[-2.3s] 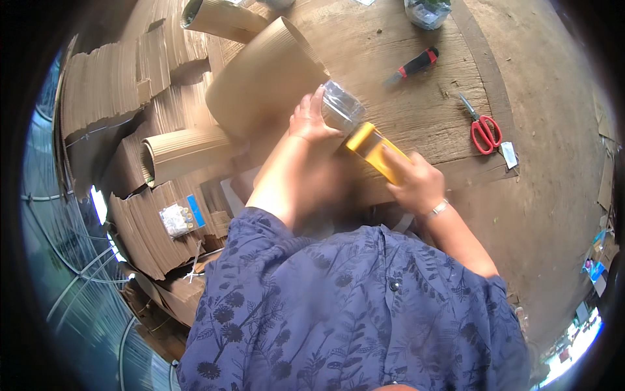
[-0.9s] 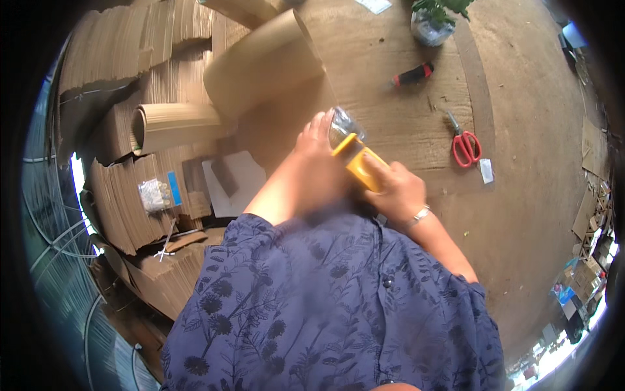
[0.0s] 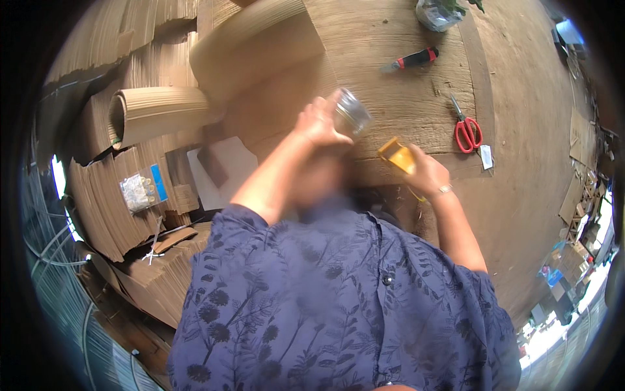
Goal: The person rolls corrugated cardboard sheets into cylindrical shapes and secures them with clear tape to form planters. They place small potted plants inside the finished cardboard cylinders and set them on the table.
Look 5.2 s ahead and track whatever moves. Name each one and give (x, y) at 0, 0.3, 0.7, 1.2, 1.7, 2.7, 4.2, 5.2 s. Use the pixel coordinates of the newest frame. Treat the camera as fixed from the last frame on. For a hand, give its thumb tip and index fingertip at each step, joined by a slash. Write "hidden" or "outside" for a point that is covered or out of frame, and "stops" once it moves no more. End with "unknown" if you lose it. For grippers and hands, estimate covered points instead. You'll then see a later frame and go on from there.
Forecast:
taped corrugated cardboard tube: (320, 142) (317, 164) (305, 148) (301, 138) (299, 131) (305, 123) (322, 150) (311, 135)
yellow tape dispenser: (400, 158) (415, 141) (362, 144) (409, 127) (413, 127) (365, 191) (382, 209) (392, 204)
left hand: (348, 145)/(338, 91) (350, 177)/(335, 130) (342, 169)/(336, 121) (337, 162)/(337, 112) (352, 151)/(354, 101) (364, 146)/(369, 102) (352, 149)/(353, 111) (236, 161)/(237, 140)
right hand: (408, 172)/(412, 145) (428, 157)/(425, 128) (387, 140)/(372, 129) (425, 139)/(411, 122) (418, 134)/(411, 110) (360, 186)/(359, 176) (390, 220)/(382, 194) (391, 214)/(398, 189)

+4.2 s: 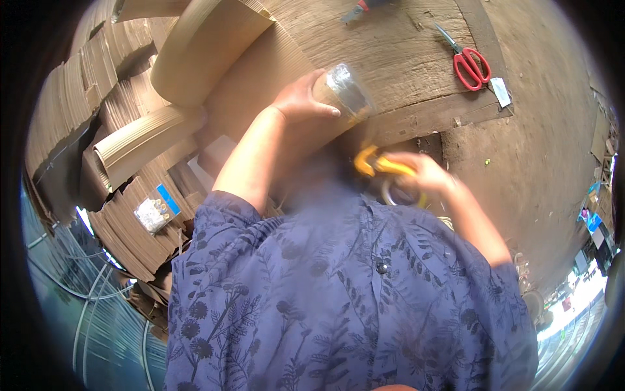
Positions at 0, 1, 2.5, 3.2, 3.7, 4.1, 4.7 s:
taped corrugated cardboard tube: (314, 122) (299, 110) (299, 110) (364, 129) (338, 136) (319, 134) (288, 150)
yellow tape dispenser: (389, 174) (398, 169) (423, 140) (423, 165) (339, 139) (389, 170) (332, 172)
left hand: (336, 115)/(329, 73) (233, 156)/(227, 137) (311, 104)/(344, 104) (325, 158)/(322, 157) (286, 223)/(280, 163) (281, 211)/(256, 184) (255, 223)/(243, 202)
right hand: (400, 185)/(386, 157) (401, 178)/(404, 148) (432, 166)/(449, 102) (444, 178)/(427, 129) (370, 126)/(324, 92) (414, 172)/(388, 132) (365, 158)/(325, 138)

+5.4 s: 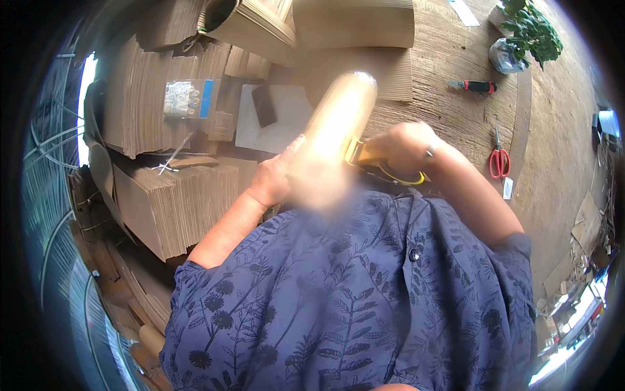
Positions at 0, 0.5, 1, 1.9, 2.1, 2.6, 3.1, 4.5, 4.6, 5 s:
taped corrugated cardboard tube: (334, 135) (323, 93) (276, 78) (270, 90) (286, 58) outside outside hidden hidden hidden
yellow tape dispenser: (383, 159) (450, 135) (446, 146) (452, 136) stops
rolled corrugated cardboard tube: (249, 27) (249, 27) (249, 27) (237, 31) (238, 41) (253, 43) (254, 54) hidden hidden hidden
curled corrugated cardboard sheet: (353, 41) (353, 41) (353, 41) (353, 41) (353, 41) (353, 41) (353, 41) (396, 22) (399, 8) outside
left hand: (308, 170)/(300, 136) (279, 77)/(281, 70) (241, 46)/(236, 30) (237, 44)/(235, 45) (240, 54)/(225, 55) (250, 68)/(234, 71) (245, 90)/(223, 93) unknown
right hand: (384, 164)/(373, 153) (450, 137)/(454, 125) (451, 150)/(469, 142) (295, 115)/(306, 105) (319, 72)/(331, 74) outside outside (393, 94)/(392, 81) (400, 99)/(398, 87) (402, 79)/(405, 69)

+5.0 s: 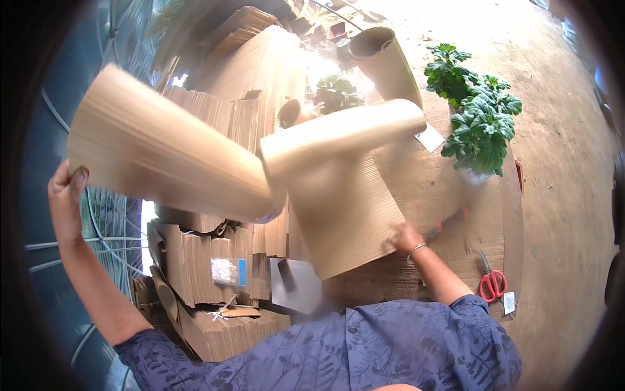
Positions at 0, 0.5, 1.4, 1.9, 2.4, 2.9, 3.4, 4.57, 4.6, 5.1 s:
rolled corrugated cardboard tube: (171, 156) (166, 231) (376, 101) (368, 102) (368, 102) (372, 102) (370, 102) (378, 222) (379, 232) (353, 314)
curled corrugated cardboard sheet: (342, 176) (347, 203) (307, 232) stops
left hand: (82, 168)/(86, 168) (88, 240)/(88, 237) (338, 104)/(340, 98) (338, 160)/(328, 133) (356, 130)/(351, 110) (361, 99)/(345, 91) (353, 102)/(341, 85) (348, 192)/(357, 189) (348, 206)/(356, 203) (341, 286)/(349, 277)
right hand: (387, 239)/(390, 225) (391, 176)/(404, 154) (403, 257)/(407, 246) (401, 251)/(404, 240) (399, 243)/(404, 231) (404, 270)/(407, 257) (408, 271)/(411, 259) (432, 250)/(448, 221) (427, 253)/(447, 219) (368, 306)/(367, 282)

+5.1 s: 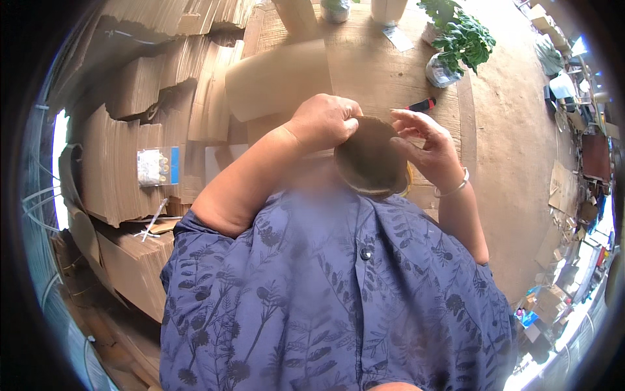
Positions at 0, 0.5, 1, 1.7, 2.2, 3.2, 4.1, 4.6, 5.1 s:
rolled corrugated cardboard tube: (373, 156) (369, 159) (367, 155) (370, 155) (364, 152) (366, 140) (377, 148) (364, 149) (379, 146)
left hand: (352, 126)/(356, 119) (353, 132)/(354, 118) (351, 130)/(367, 120) (356, 163)/(365, 155) (361, 176)/(367, 158) (310, 122)/(321, 114) (354, 177)/(338, 128) (336, 128)/(333, 112) (359, 140)/(361, 114)
right hand: (393, 142)/(393, 114) (387, 133)/(386, 132) (388, 148)/(390, 147) (387, 125)/(388, 125) (388, 148)/(373, 132) (375, 124)/(375, 120) (391, 104)/(380, 84) (395, 157)/(403, 139) (395, 144)/(386, 130)

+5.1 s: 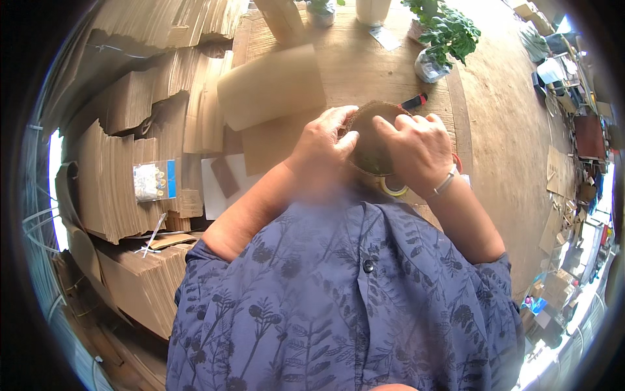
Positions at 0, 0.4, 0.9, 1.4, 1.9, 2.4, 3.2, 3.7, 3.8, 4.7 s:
yellow tape dispenser: (394, 185) (394, 185) (394, 185) (399, 183) (393, 182) (426, 158) (414, 178) (407, 200) stops
rolled corrugated cardboard tube: (376, 140) (375, 157) (376, 152) (394, 128) (389, 142) (379, 160) (360, 204) (367, 224) (367, 224) (360, 198)
left hand: (355, 136)/(355, 110) (342, 154)/(355, 130) (334, 177)/(354, 164) (330, 94)/(333, 95) (355, 127)/(355, 108) (348, 142)/(363, 132) (335, 220)/(345, 210) (377, 187)/(379, 177) (380, 178)/(382, 171) (328, 221)/(328, 217)
right hand: (391, 137)/(382, 124) (394, 143)/(385, 144) (389, 204)/(384, 176) (404, 167)/(413, 155) (395, 181)/(405, 169) (429, 169)/(428, 154) (417, 196)/(434, 162) (411, 223)/(425, 189) (412, 223)/(423, 188) (422, 218)/(408, 182)

